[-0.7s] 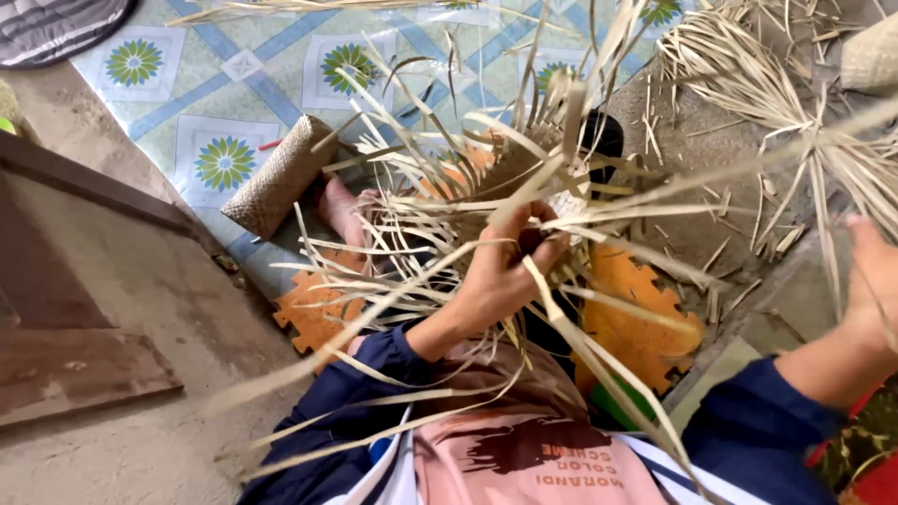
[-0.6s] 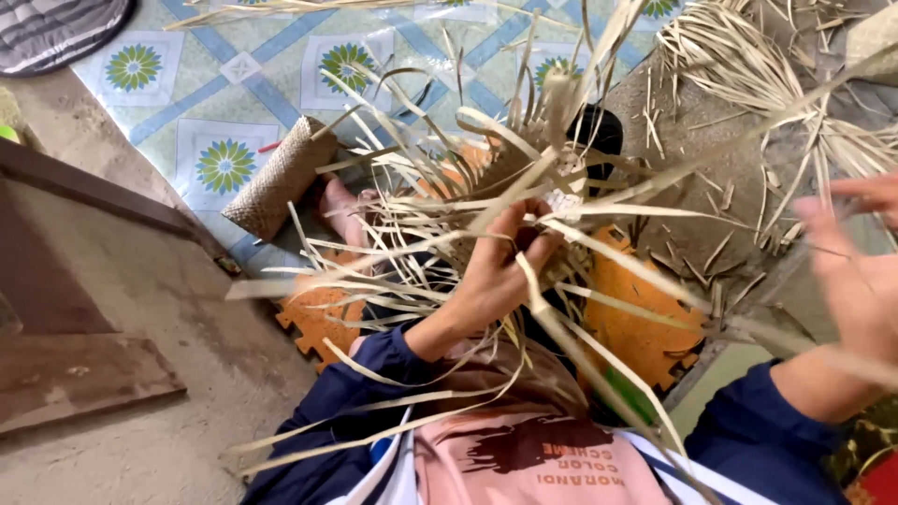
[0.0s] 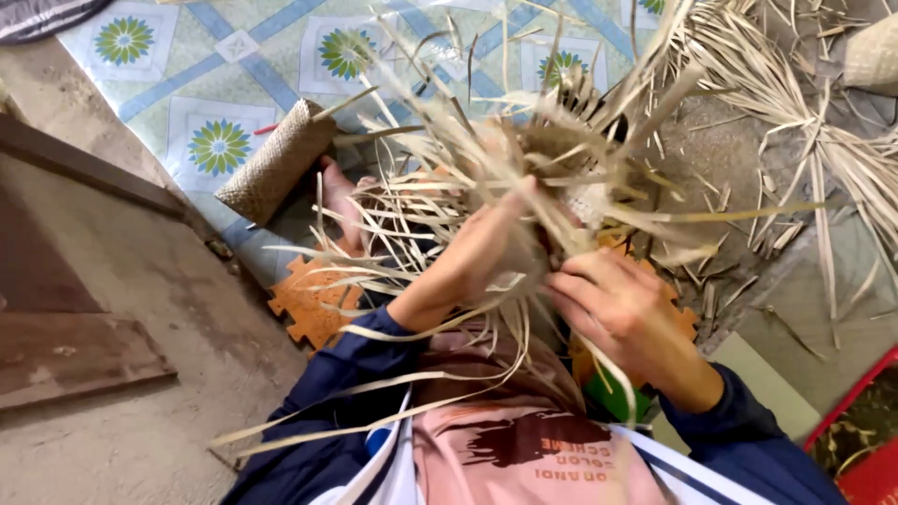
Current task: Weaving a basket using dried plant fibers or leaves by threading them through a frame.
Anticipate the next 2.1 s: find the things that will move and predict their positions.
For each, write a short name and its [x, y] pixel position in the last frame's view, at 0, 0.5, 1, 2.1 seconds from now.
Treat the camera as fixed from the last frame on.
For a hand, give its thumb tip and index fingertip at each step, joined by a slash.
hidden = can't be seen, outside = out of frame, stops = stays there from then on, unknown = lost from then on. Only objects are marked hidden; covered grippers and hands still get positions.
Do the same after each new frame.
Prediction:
partly woven straw basket: [540, 189] [551, 189] [538, 187] [558, 200]
left hand: [534, 178]/[538, 201] [530, 234]/[531, 190] [509, 246]/[480, 201] [596, 242]/[574, 262]
right hand: [544, 289]/[551, 282] [553, 273]/[553, 270] [556, 277]/[551, 251] [599, 292]/[628, 315]

